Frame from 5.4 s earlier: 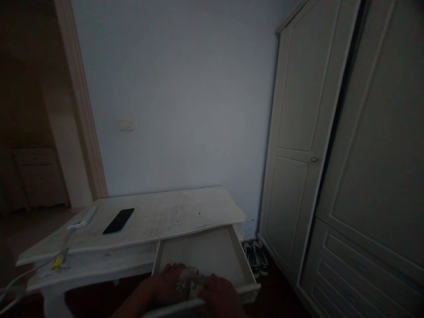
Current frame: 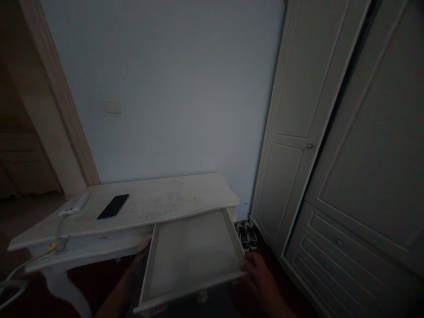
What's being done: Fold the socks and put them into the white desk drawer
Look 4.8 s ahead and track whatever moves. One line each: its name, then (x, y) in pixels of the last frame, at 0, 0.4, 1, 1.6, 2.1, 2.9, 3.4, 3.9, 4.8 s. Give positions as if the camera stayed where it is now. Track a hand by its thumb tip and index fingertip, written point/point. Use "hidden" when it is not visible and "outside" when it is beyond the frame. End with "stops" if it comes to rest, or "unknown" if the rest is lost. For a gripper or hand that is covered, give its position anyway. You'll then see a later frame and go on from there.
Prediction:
gray-brown patterned sock: hidden (136, 269) (183, 237) (221, 243) (228, 265) (182, 277) (181, 276) (181, 267) (191, 265)
right hand: (244, 276)/(239, 272) (243, 276)/(238, 272) (244, 278)/(238, 272) (243, 279)/(238, 272) (242, 278)/(238, 271) (244, 277)/(239, 272) (244, 276)/(239, 272) (245, 277)/(239, 271) (208, 276)/(205, 252)

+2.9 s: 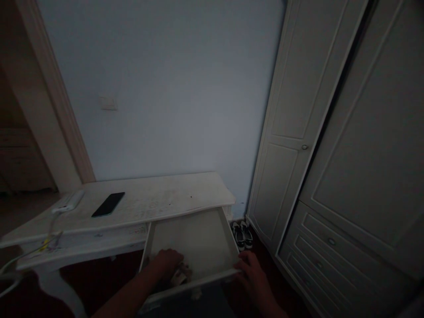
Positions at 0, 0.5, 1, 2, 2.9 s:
gray-brown patterned sock: (177, 274) (176, 273) (176, 264) (186, 262) (181, 256)
left hand: (172, 279)/(179, 267) (170, 273)/(179, 262) (171, 259)/(178, 252) (177, 283)/(182, 258) (174, 274)/(179, 244)
right hand: (238, 274)/(233, 268) (238, 273)/(233, 268) (238, 274)/(233, 268) (202, 273)/(200, 249) (183, 263)/(182, 249)

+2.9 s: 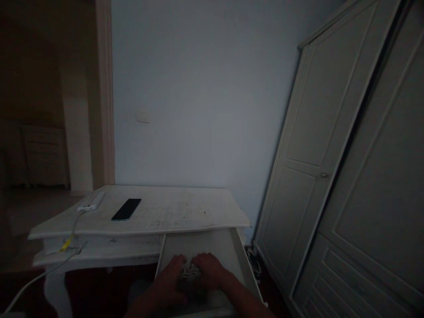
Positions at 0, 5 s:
left hand: (183, 299)/(188, 264) outside/(183, 311)

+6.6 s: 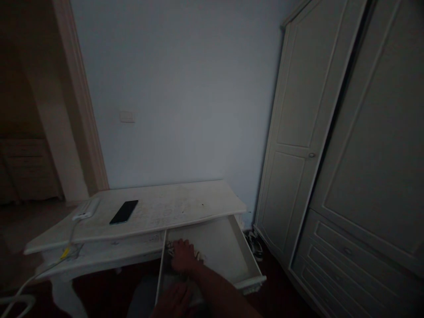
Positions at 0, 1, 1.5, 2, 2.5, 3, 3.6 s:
gray-brown patterned sock: (181, 254) (226, 273) (225, 270) (210, 244) (185, 251) (171, 280) (171, 280)
right hand: (174, 263)/(172, 248) (233, 276)/(225, 267) (241, 266)/(230, 259) (220, 255)/(210, 231) (182, 262)/(186, 240) (183, 291)/(175, 286) (180, 292)/(174, 284)

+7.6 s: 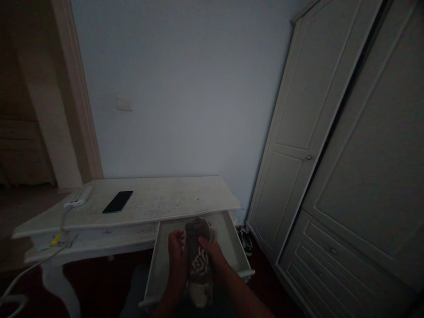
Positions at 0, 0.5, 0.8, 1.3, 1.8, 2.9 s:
gray-brown patterned sock: (199, 261) (209, 243) (173, 238) (211, 255) (173, 238) (210, 233)
left hand: (188, 236)/(186, 231) (176, 272)/(177, 277) (179, 276)/(178, 279) (179, 293)/(181, 283) (182, 300)/(181, 277) (212, 238)/(207, 227)
right hand: (197, 238)/(190, 233) (201, 236)/(209, 225) (173, 246)/(173, 230) (211, 260)/(206, 249) (167, 247)/(169, 233) (214, 293)/(218, 281)

